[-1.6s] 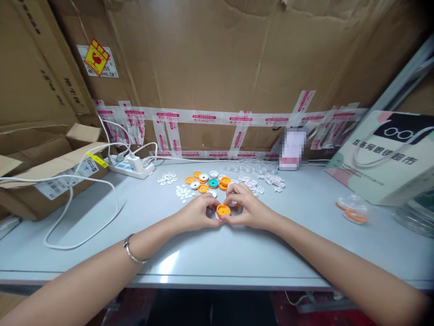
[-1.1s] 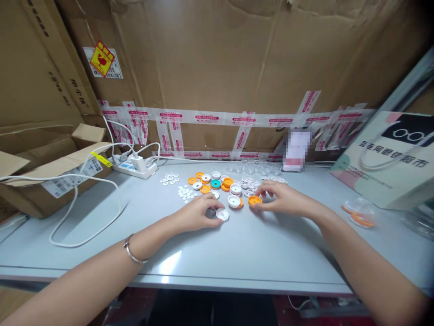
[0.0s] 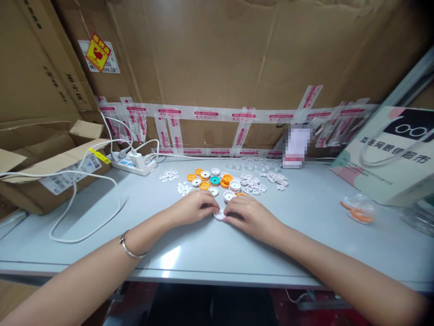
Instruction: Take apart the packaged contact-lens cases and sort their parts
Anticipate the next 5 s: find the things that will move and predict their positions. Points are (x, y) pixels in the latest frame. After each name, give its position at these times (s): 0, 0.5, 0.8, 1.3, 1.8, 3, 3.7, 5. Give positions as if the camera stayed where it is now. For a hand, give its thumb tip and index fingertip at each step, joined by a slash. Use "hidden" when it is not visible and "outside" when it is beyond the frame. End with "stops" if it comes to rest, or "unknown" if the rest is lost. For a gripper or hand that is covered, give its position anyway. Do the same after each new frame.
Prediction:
white round case lid: (220, 216) (220, 217) (222, 209) (220, 208) (220, 209) (218, 211) (220, 206) (212, 191)
left hand: (219, 210)/(221, 214) (218, 213)/(220, 216) (217, 208)/(216, 212) (211, 197)/(214, 200) (192, 188)/(192, 194) (218, 200)/(218, 202) (199, 188)/(200, 194) (216, 217)/(216, 223)
right hand: (224, 218)/(224, 218) (221, 221)/(224, 219) (223, 213)/(225, 214) (224, 212)/(225, 213) (223, 215)/(224, 210) (221, 217)/(225, 204) (222, 213)/(224, 200) (212, 185)/(209, 181)

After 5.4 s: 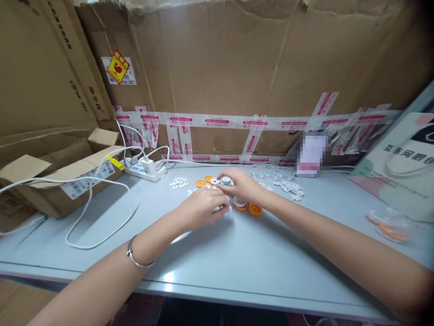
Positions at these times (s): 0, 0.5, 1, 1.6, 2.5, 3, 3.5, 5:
small white plastic ring: (229, 208) (230, 192) (214, 219) (231, 213) (192, 175) (175, 181) hidden hidden
left hand: (228, 207)/(228, 210) (221, 198)/(230, 193) (206, 227)/(214, 221) (224, 222)/(228, 216) (164, 197)/(164, 198) (165, 204)/(168, 206) (169, 197)/(170, 199) (257, 217)/(255, 216)
right hand: (217, 186)/(217, 184) (229, 196)/(228, 192) (213, 225)/(213, 218) (230, 217)/(229, 213) (189, 179)/(191, 179) (177, 182)/(174, 182) (290, 141)/(277, 143) (241, 204)/(250, 203)

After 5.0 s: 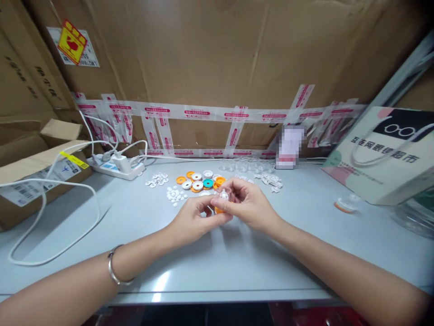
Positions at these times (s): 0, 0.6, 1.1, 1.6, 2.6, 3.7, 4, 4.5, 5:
orange plastic cap ring: (219, 209) (217, 220) (217, 222) (216, 218) (226, 237) (214, 223) stops
clear plastic cup: (224, 195) (225, 211) (238, 163) (229, 168) hidden hidden hidden hidden hidden
white lens basket holder: (223, 197) (223, 213) (221, 216) (220, 211) (239, 174) (215, 196) (215, 200) (220, 202) (216, 201)
left hand: (230, 214)/(230, 213) (225, 232)/(226, 226) (224, 236)/(224, 225) (223, 230)/(224, 218) (229, 251)/(235, 239) (213, 201)/(216, 193) (210, 202)/(218, 200) (216, 209)/(223, 202) (212, 202)/(220, 196)
right hand: (213, 201)/(224, 200) (222, 217)/(218, 211) (238, 165)/(240, 156) (227, 172)/(225, 166) (238, 175)/(236, 175) (215, 198)/(214, 196) (216, 198)/(209, 197) stops

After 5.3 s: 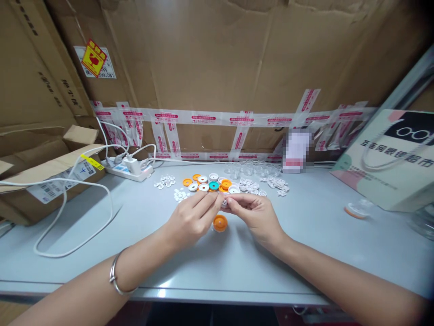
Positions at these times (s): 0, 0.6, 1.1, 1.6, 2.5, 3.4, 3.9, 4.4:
left hand: (217, 209)/(228, 200) (220, 209)/(226, 204) (218, 201)/(224, 196) (218, 209)/(228, 201) (220, 204)/(227, 199) (219, 197)/(220, 197) (217, 200)/(224, 194) (222, 209)/(230, 202)

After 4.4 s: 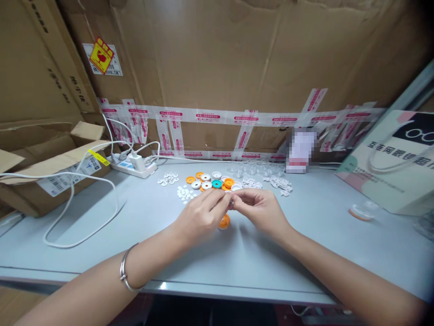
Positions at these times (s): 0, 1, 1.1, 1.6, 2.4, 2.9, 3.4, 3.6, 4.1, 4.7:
orange plastic cap ring: (223, 222) (223, 222) (223, 222) (223, 222) (223, 220) (222, 221) (222, 214) (226, 217) (233, 200) (232, 185)
white round case lid: (223, 228) (223, 228) (223, 228) (223, 228) (223, 228) (227, 219) (225, 222) (225, 223) (224, 221) (222, 220)
white lens basket holder: (231, 199) (223, 192) (222, 192) (232, 187) hidden hidden hidden hidden hidden hidden
left hand: (226, 206)/(234, 199) (220, 197)/(227, 191) (222, 196)/(225, 194) (227, 196)/(224, 197) (224, 221)/(222, 206) (220, 217)/(220, 219) (224, 227)/(227, 214) (226, 230)/(228, 221) (222, 229)/(225, 221) (222, 227)/(227, 218)
right hand: (231, 198)/(223, 196) (266, 187)/(267, 190) (265, 185)/(267, 188) (238, 188)/(233, 190) (263, 178)/(265, 180) (226, 227)/(222, 218) (226, 225)/(226, 211) (225, 228)/(228, 218) (236, 207)/(232, 198) (236, 187)/(233, 178)

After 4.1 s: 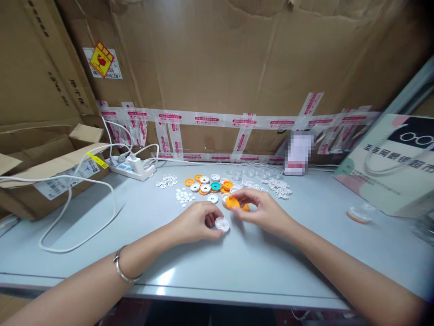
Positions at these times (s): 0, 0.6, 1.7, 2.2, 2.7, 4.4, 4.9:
orange plastic cap ring: (232, 203) (231, 188) stops
left hand: (221, 232)/(224, 224) (221, 231)/(226, 221) (220, 226)/(218, 233) (196, 203)/(199, 206) (206, 200)/(209, 206) (205, 201)/(205, 205) (223, 223)/(218, 225)
right hand: (235, 210)/(230, 201) (234, 190)/(232, 180) (224, 232)/(225, 227) (225, 230)/(227, 225) (227, 223)/(227, 225) (226, 233)/(224, 224) (225, 232)/(225, 226)

